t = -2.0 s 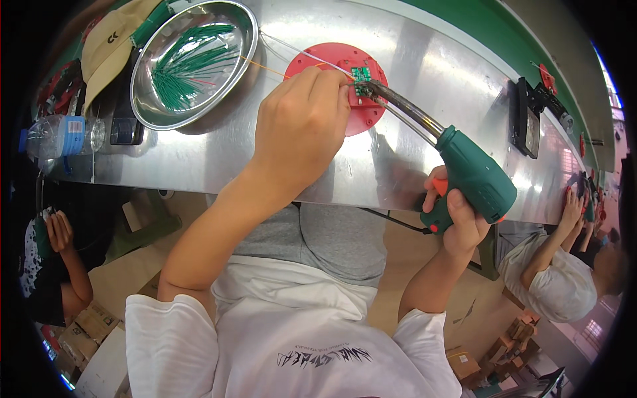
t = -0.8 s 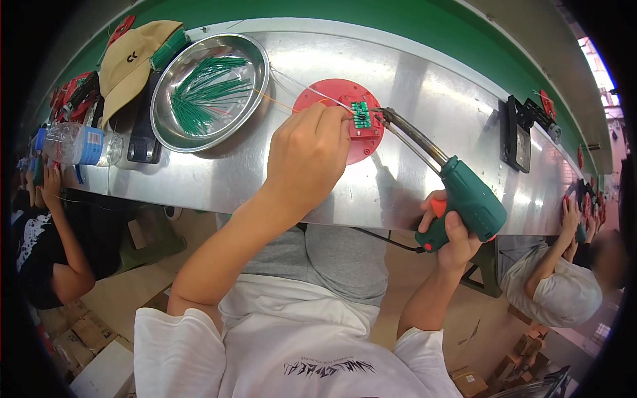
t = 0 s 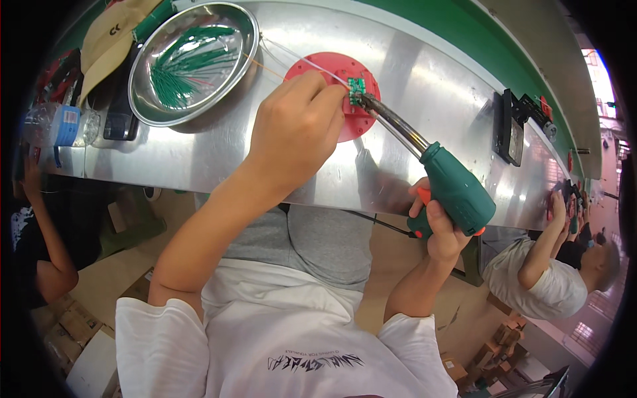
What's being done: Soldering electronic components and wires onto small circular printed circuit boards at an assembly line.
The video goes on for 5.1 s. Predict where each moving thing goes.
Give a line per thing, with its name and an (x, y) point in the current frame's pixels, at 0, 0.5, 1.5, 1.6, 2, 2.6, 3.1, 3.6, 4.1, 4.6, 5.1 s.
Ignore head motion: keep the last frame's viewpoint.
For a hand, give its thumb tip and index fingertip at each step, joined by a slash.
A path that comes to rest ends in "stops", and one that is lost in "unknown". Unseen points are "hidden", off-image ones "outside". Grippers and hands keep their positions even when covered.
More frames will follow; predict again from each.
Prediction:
green soldering gun: (453, 191) (470, 184) (497, 185) (497, 186) (490, 203) (488, 206) (498, 206) (501, 197) (501, 195) (501, 191) (488, 192)
red disc with circuit board: (332, 97) (332, 97) (332, 97) (341, 97) outside outside stops
red disc with circuit board: hidden hidden hidden hidden outside outside (372, 73) (339, 112) stops
thin green wire: hidden hidden hidden hidden hidden hidden hidden hidden hidden outside (314, 88)
left hand: (336, 103)/(341, 94) (335, 106)/(338, 99) (323, 53)/(330, 24) (329, 102)/(355, 60) outside outside (368, 45)/(355, 44) (229, 20)/(227, 13) (220, 25)/(216, 22) (202, 9)/(207, 11) (301, 96)/(301, 93)
right hand: (424, 202)/(430, 175) (450, 198)/(450, 165) (489, 185)/(474, 168) (487, 189)/(475, 171) (479, 200)/(475, 182) (477, 202)/(472, 184) (488, 205)/(479, 184) (491, 195)/(480, 181) (490, 191)/(479, 177) (488, 190)/(478, 175) (469, 199)/(462, 170)

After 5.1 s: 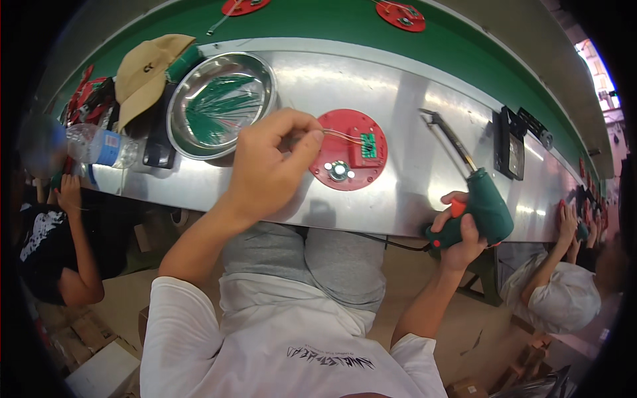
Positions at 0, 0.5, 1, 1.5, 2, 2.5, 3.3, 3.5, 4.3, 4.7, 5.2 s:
green soldering gun: (486, 207) (455, 228) (457, 220) (463, 217) (477, 220) (482, 227) (471, 239) (467, 241) (460, 224) (488, 203) (488, 186)
thin green wire: (323, 130) (359, 148) (360, 147) (360, 146) (360, 146) (359, 145) (359, 146) (359, 147) (362, 147) (362, 146) hidden
left hand: (313, 137)/(313, 134) (350, 153)/(349, 152) (352, 152)/(348, 152) (354, 152)/(350, 150) (355, 151)/(351, 149) (354, 152)/(352, 147) (348, 155)/(351, 148) (349, 157)/(351, 150) (350, 157)/(348, 153) (350, 156)/(352, 152) (364, 162)/(357, 157)
right hand: (467, 216)/(461, 190) (428, 243)/(433, 218) (431, 240)/(435, 212) (438, 237)/(441, 209) (457, 237)/(456, 207) (465, 240)/(464, 206) (451, 254)/(448, 221) (446, 255)/(443, 223) (442, 242)/(435, 221) (478, 212)/(464, 191) (487, 193)/(470, 187)

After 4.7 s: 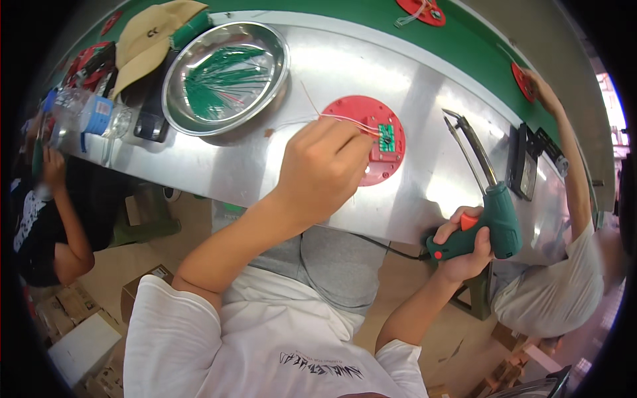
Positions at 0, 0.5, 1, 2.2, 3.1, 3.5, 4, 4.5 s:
green soldering gun: (499, 221) (497, 202) (503, 210) (492, 240) (491, 226) (500, 224) (514, 230) (517, 234)
red disc with circuit board: (361, 140) (361, 140) (361, 140) (399, 16) (424, 22) (440, 27) stops
red disc with circuit board: (422, 9) (422, 9) (422, 9) (422, 9) (481, 52) (356, 151) stops
left hand: (361, 150)/(364, 145) (374, 158)/(367, 151) (376, 139)/(370, 132) (422, 36)/(411, 12) (463, 29)/(449, 29) (346, 128)/(353, 113) (221, 90)/(231, 77) (228, 76)/(233, 67)
right hand: (487, 230)/(475, 205) (496, 210)/(479, 200) (496, 211)/(482, 200) (481, 234)/(479, 215) (478, 220)/(476, 210) (487, 219)/(483, 206) (503, 227)/(490, 213) (507, 235)/(495, 215)

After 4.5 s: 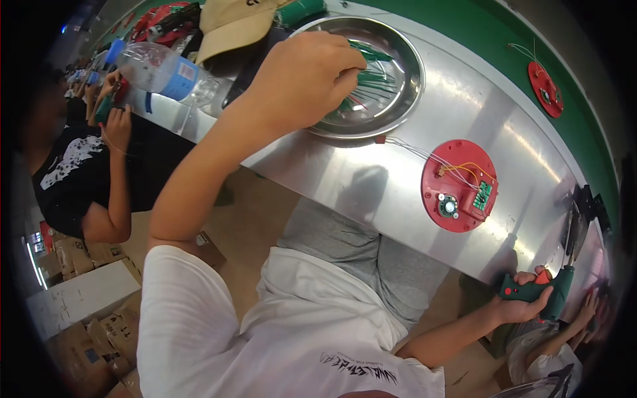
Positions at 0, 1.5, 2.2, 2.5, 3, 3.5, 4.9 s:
green soldering gun: (557, 291) (556, 285) (517, 311) (496, 313) (497, 307) (501, 303) (506, 308)
left hand: (352, 74)/(358, 65) (422, 108)/(424, 97) (443, 188)/(460, 185) (452, 193)/(461, 188) (450, 200)/(459, 192) (452, 194)/(459, 187) (454, 192)/(467, 189)
right hand: (550, 288)/(545, 268) (551, 287)/(542, 271) (499, 316)/(504, 279) (472, 306)/(483, 285) (469, 301)/(483, 287) (476, 303)/(487, 287) (482, 311)/(496, 284)

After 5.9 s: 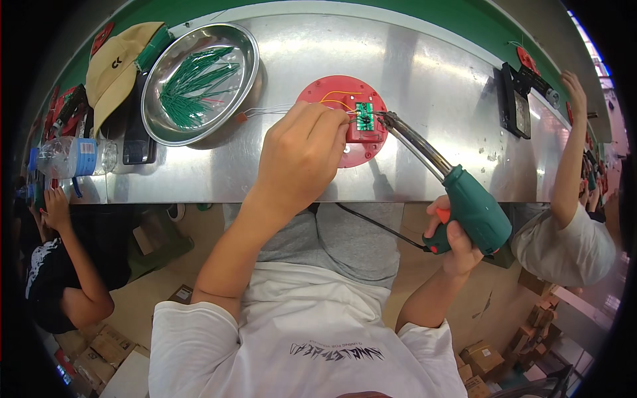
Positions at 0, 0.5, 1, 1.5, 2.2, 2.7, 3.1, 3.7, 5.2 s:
green soldering gun: (475, 208) (465, 204) (485, 202) (509, 173) (501, 157) (503, 168) (503, 179) (496, 178) (508, 167)
red disc with circuit board: (340, 121) (340, 121) (340, 121) (340, 121) (340, 121) (354, 160) (500, 22) stops
red disc with circuit board: outside outside outside outside outside outside outside outside (297, 124)
left hand: (341, 129)/(343, 121) (347, 127)/(347, 120) (348, 127)/(348, 119) (361, 138)/(359, 124) (359, 137)/(357, 122) (354, 182)/(370, 148) outside outside (208, 64)/(206, 62)
right hand: (447, 225)/(451, 190) (437, 225)/(443, 192) (463, 217)/(460, 183) (506, 175)/(488, 162) (495, 149)/(473, 146) (494, 168)/(480, 158) (492, 176)/(481, 162) (484, 174)/(477, 161) (499, 163)/(484, 152)

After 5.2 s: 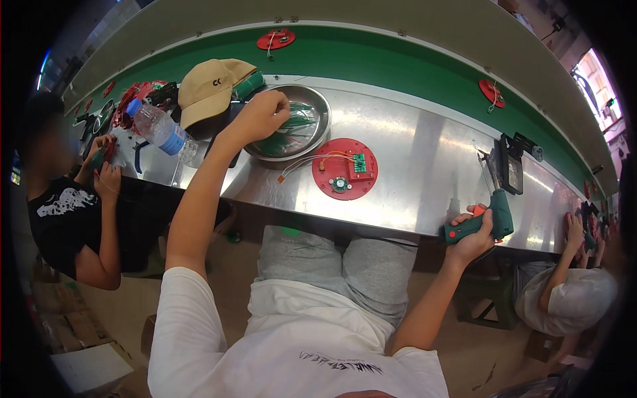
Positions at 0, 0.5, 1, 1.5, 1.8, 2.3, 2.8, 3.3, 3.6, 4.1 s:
green soldering gun: (499, 214) (491, 213) (451, 222) (440, 225) (441, 217) (455, 214) (454, 215) (447, 227) (443, 227) (447, 217)
thin green wire: hidden hidden (339, 176) (348, 171) (348, 170) (348, 168) (341, 162) (351, 164) (354, 170) (354, 171)
left hand: (285, 114)/(283, 111) (296, 126)/(303, 122) (328, 179)/(328, 175) (337, 178)/(333, 176) (338, 177)/(331, 177) (339, 175)/(331, 177) (321, 164)/(323, 157) (338, 176)/(344, 166) (343, 179)/(346, 171) (342, 181)/(346, 171)
right hand: (491, 211)/(480, 205) (478, 217)/(470, 207) (430, 238)/(430, 210) (420, 242)/(418, 220) (422, 235)/(420, 216) (440, 231)/(432, 211) (437, 232)/(430, 213) (423, 239)/(424, 220) (421, 240)/(422, 223) (429, 233)/(425, 224)

